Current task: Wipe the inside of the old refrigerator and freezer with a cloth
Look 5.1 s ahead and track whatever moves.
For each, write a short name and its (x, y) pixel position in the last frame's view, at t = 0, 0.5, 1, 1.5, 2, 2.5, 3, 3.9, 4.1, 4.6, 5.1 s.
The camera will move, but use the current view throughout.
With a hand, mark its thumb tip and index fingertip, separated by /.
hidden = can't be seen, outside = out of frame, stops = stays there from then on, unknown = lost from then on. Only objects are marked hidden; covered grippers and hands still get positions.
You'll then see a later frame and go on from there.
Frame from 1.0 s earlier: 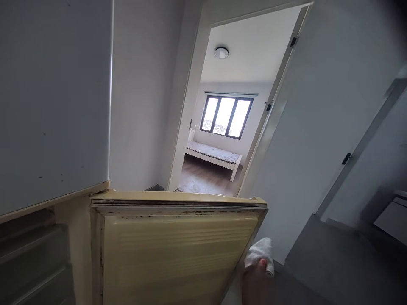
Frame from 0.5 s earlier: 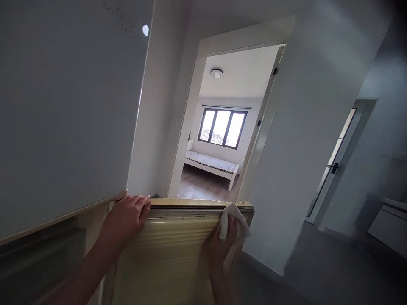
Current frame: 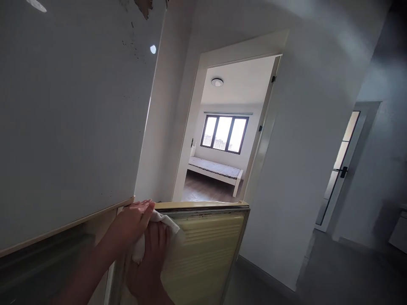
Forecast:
white cleaning cloth: (155, 230) (159, 227) (215, 219) (244, 219) (153, 230) (218, 218) (202, 229) (236, 239) (214, 241) (152, 274) (233, 248)
left hand: (155, 204)/(154, 205) (153, 203)/(154, 208) (154, 205)/(155, 204) (153, 207)/(155, 204) (153, 205)/(155, 205) (155, 209)/(154, 204) (156, 210)/(155, 204) (153, 213)/(156, 204) stops
right hand: (131, 255)/(144, 223) (142, 248)/(147, 224) (210, 225)/(210, 217) (237, 220)/(243, 213) (130, 256)/(145, 229) (205, 226)/(214, 213) (188, 237)/(202, 226) (229, 237)/(238, 231) (201, 244)/(215, 236) (136, 303)/(136, 273) (224, 245)/(234, 241)

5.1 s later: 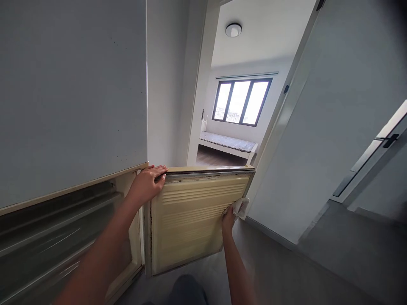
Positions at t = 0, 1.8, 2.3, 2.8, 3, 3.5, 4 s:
white cleaning cloth: (240, 208) (161, 242) (171, 239) (181, 235) (161, 230) (169, 207) (162, 251)
right hand: (232, 205)/(241, 202) (149, 251)/(165, 240) unknown

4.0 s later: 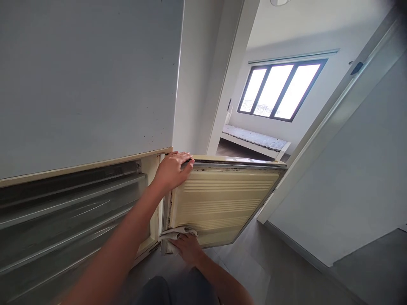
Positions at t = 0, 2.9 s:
white cleaning cloth: (177, 234) (265, 209)
right hand: (176, 249)/(169, 239) (254, 210)/(267, 208)

